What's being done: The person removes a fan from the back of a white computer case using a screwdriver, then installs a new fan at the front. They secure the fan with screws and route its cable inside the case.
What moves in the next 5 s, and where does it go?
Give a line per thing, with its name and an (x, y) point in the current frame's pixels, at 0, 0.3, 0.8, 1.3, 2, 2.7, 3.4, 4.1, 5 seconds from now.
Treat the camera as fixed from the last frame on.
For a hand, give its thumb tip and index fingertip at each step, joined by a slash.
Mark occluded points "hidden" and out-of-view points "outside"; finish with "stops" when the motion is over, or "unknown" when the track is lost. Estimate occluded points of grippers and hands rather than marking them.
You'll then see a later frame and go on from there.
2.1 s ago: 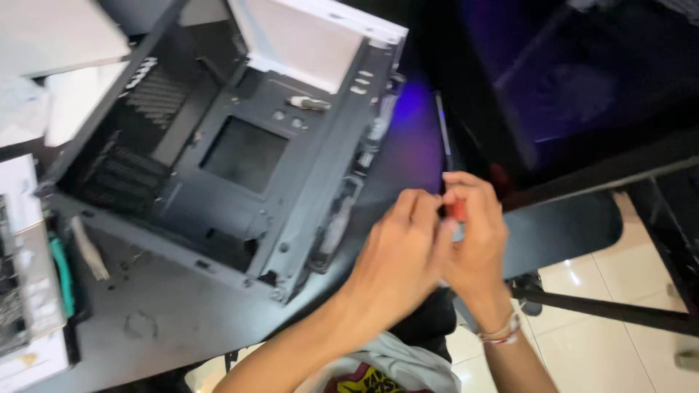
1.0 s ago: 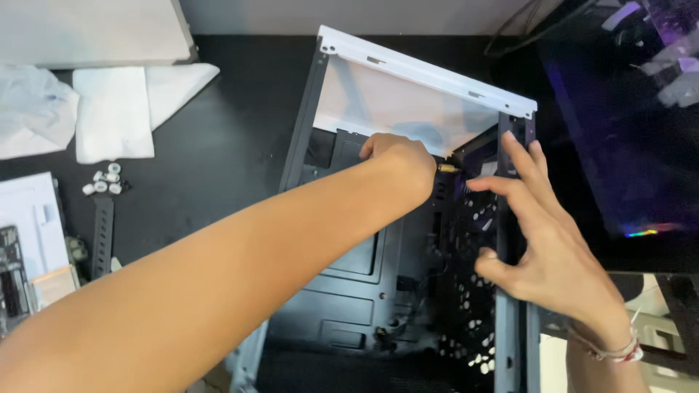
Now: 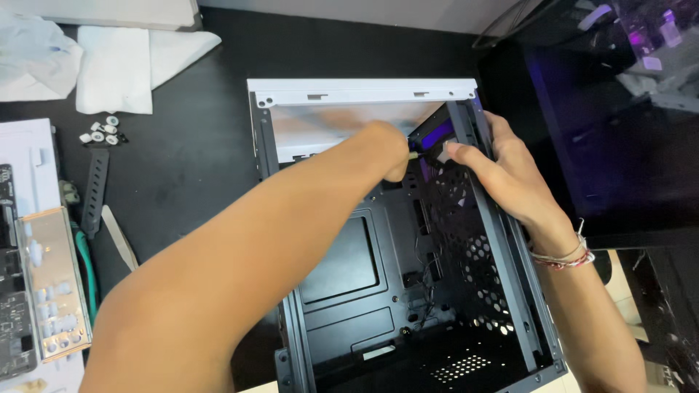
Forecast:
white and black computer case: (399, 242) (395, 238) (388, 237) (378, 226) stops
left hand: (383, 178)/(384, 170) (379, 172)/(381, 164) (375, 170)/(379, 159) (380, 176)/(381, 167) (396, 159)/(386, 145) (383, 164)/(385, 159) (389, 164)/(382, 161) (373, 168)/(384, 173) (390, 160)/(379, 149)
right hand: (445, 148)/(475, 115) (451, 142)/(477, 113) (447, 145)/(475, 117) (443, 138)/(469, 114) (447, 145)/(485, 93) (439, 188)/(453, 203) (438, 183)/(477, 195) (442, 186)/(481, 196) (438, 189)/(476, 198)

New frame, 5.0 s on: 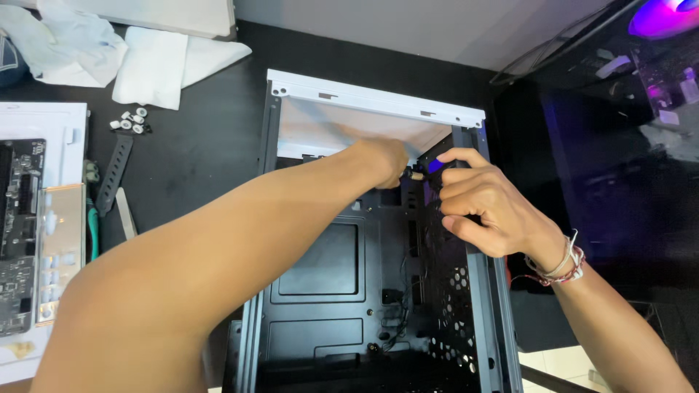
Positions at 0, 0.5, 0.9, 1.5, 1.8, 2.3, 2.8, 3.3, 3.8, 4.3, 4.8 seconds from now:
black and silver screwdriver with yellow collar: (408, 174) (398, 177) (407, 174) (404, 174) (405, 171) (404, 173) (402, 175) (406, 175) (407, 176) (386, 214) (386, 214)
left hand: (398, 184)/(389, 173) (396, 191)/(385, 188) (398, 189)/(395, 170) (385, 175)/(387, 190) (391, 181)/(387, 176) (378, 171)/(395, 163) (389, 173)/(390, 184) (391, 188)/(395, 155) (399, 179)/(385, 186) (391, 183)/(388, 184) (420, 187)/(425, 173)
right hand: (437, 216)/(474, 229) (438, 217)/(473, 230) (439, 213)/(475, 226) (443, 208)/(472, 224) (443, 210)/(473, 224) (500, 161)/(460, 203) stops

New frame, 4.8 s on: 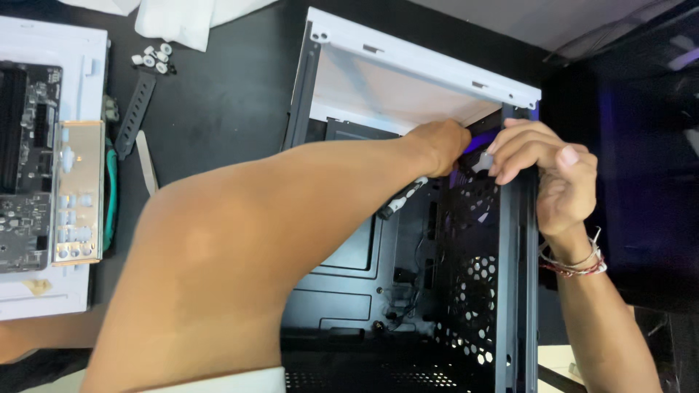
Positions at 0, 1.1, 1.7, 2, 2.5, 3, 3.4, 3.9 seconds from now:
white and black computer case: (402, 218) (402, 218) (402, 218) (402, 218) (402, 218) (402, 218) (402, 218) (401, 244)
small black screw: hidden hidden (534, 232) (605, 271) hidden hidden hidden hidden
left hand: (450, 168)/(457, 154) (460, 168)/(453, 146) (529, 240)/(528, 234) (595, 274)/(591, 265) (497, 238)/(502, 232) (468, 244)/(478, 231) (503, 254)/(499, 242) (506, 162)/(546, 110)
right hand: (565, 148)/(505, 189) (554, 149)/(506, 186) (535, 241)/(533, 239) (613, 270)/(603, 276) (518, 264)/(519, 262) (490, 265)/(495, 263) (519, 260)/(531, 278) (578, 220)/(568, 216)

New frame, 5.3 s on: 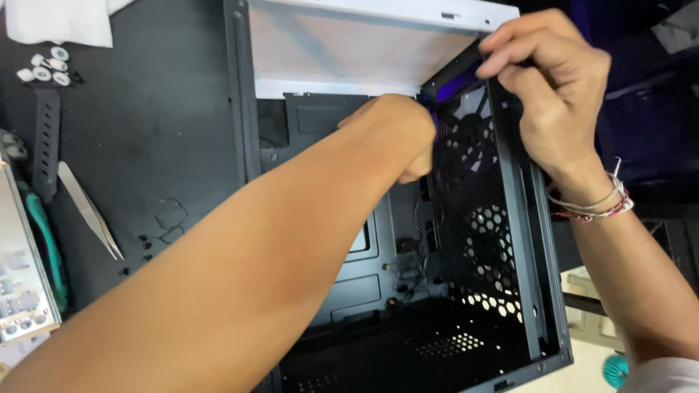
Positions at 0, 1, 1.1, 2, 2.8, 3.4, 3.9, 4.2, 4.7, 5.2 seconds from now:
white and black computer case: (393, 196) (397, 200) (397, 200) (397, 200) (400, 205) (405, 212) stops
left hand: (396, 174)/(379, 174) (395, 177)/(392, 185) (395, 177)/(394, 185) (412, 186)/(415, 179) (414, 212)/(433, 171) (387, 182)/(388, 177) (390, 180)/(393, 171) (399, 182)/(392, 165) (401, 182)/(392, 176) (396, 180)/(394, 177)
right hand: (505, 72)/(486, 69) (507, 118)/(479, 115) (506, 119)/(479, 115) (504, 116)/(479, 111) (532, 156)/(483, 169) (534, 161)/(483, 174) (531, 162)/(482, 174) stops

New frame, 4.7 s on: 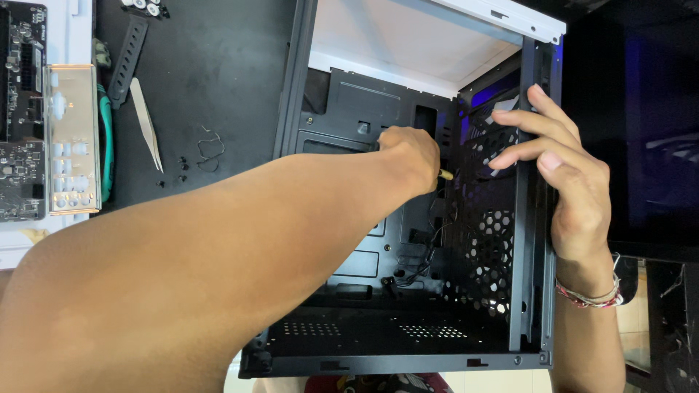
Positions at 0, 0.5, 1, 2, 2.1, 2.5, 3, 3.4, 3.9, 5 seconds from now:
white and black computer case: (415, 196) (415, 196) (415, 196) (415, 196) (415, 196) (415, 196) (421, 184) (423, 172) (410, 171) (388, 178)
black and silver screwdriver with yellow collar: (442, 174) (445, 170) (443, 172) (447, 172) (447, 173) (443, 169) (446, 155) (390, 160) (384, 154) (380, 146)
left hand: (420, 178)/(414, 173) (416, 175)/(415, 173) (422, 177)/(412, 176) (420, 176)/(420, 147) (418, 177)/(413, 157) (414, 169)/(423, 153) (415, 157)/(437, 149) (420, 144)/(427, 140) (412, 150)/(413, 137) (381, 151)/(382, 162)
right hand: (544, 157)/(497, 168) (544, 154)/(495, 167) (546, 155)/(494, 168) (509, 189)/(490, 176) (509, 197)/(489, 178) (524, 209)/(560, 152) (529, 235)/(554, 160) (546, 190)/(561, 98) (538, 152)/(537, 67) (519, 177)/(529, 101)

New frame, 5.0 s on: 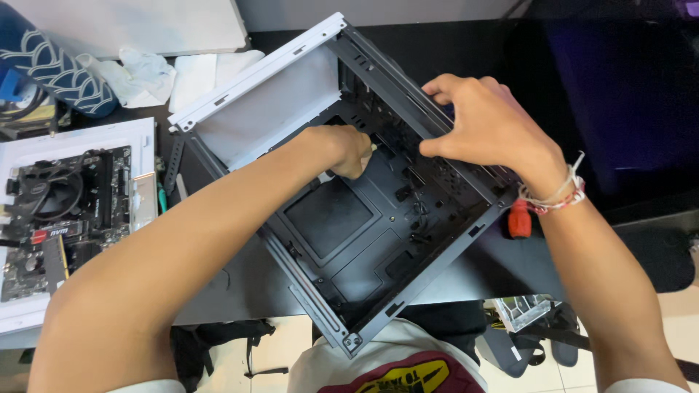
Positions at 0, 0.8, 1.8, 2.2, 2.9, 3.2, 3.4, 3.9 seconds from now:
black and silver screwdriver with yellow collar: (347, 164) (431, 160) (518, 124) (472, 153) (189, 298) (172, 294) (177, 284) (181, 271)
left hand: (346, 166)/(356, 176) (417, 210)/(428, 198) (507, 134)/(513, 146) (462, 170)/(474, 175) (210, 308)/(211, 294) (190, 291)/(186, 284) (192, 280)/(189, 275) (192, 264)/(191, 260)
right hand: (427, 150)/(423, 94) (515, 169)/(524, 159) (481, 183)/(482, 185) (527, 145)/(524, 141) (208, 227)/(221, 228) (198, 221)/(208, 218) (209, 222)/(216, 224) (168, 216)/(182, 217)

